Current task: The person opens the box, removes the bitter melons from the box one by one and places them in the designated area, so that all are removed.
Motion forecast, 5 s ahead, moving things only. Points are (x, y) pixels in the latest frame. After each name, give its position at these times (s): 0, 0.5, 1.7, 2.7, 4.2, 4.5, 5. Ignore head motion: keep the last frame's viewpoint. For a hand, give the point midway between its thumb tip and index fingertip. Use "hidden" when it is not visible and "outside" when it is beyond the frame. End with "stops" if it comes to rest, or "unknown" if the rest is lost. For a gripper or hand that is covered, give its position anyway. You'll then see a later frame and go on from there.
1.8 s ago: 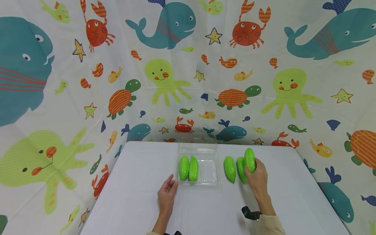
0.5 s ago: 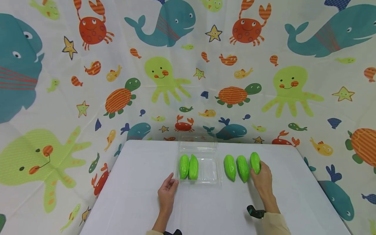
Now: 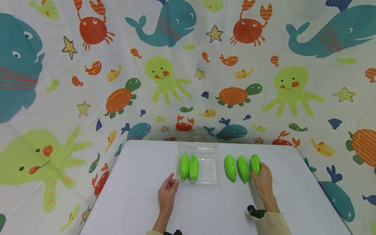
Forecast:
right hand: (253, 168) (254, 169) (254, 168) (252, 163) (236, 157) (231, 157) (225, 158)

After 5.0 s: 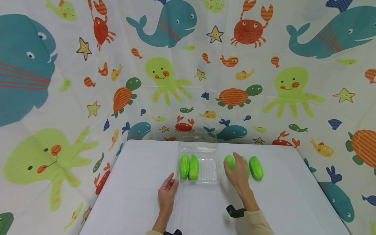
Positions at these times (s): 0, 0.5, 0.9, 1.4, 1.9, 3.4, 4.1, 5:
right hand: (225, 158) (219, 160) (214, 162) (210, 162) (206, 163) (195, 166) (190, 168) (188, 173)

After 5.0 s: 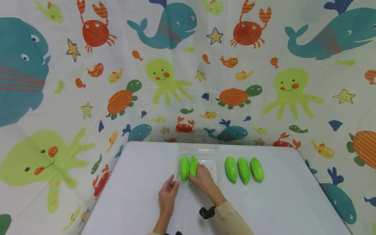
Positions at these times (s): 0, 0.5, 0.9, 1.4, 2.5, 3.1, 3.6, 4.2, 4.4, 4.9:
green bitter melon: (193, 168) (193, 168) (193, 168) (193, 167) (197, 165) (199, 164) (202, 163) (208, 162) (211, 161) (217, 160)
right hand: (188, 173) (188, 172) (189, 172) (189, 173) (194, 170) (196, 167) (199, 167) (205, 166) (208, 165) (214, 164)

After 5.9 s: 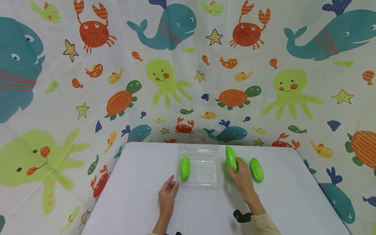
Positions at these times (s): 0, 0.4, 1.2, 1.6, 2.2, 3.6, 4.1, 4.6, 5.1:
green bitter melon: (231, 159) (238, 159) (249, 158) (254, 159) (260, 160) (267, 165) stops
right hand: (230, 164) (236, 164) (248, 163) (254, 164) (260, 166) (268, 171) stops

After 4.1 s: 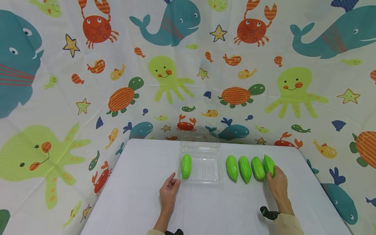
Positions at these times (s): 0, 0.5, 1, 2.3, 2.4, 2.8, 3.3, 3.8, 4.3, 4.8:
right hand: (269, 171) (270, 172) (269, 172) (269, 168) (269, 167) (267, 164) (261, 161) (256, 160) (249, 159) (243, 157)

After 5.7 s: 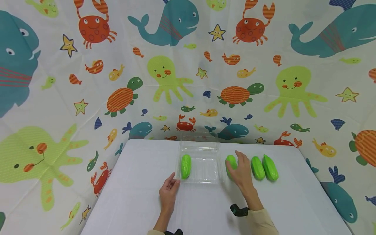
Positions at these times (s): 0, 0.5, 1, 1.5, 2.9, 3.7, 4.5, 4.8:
right hand: (227, 157) (220, 157) (213, 157) (207, 158) (194, 164) (189, 165) (183, 165) (182, 164)

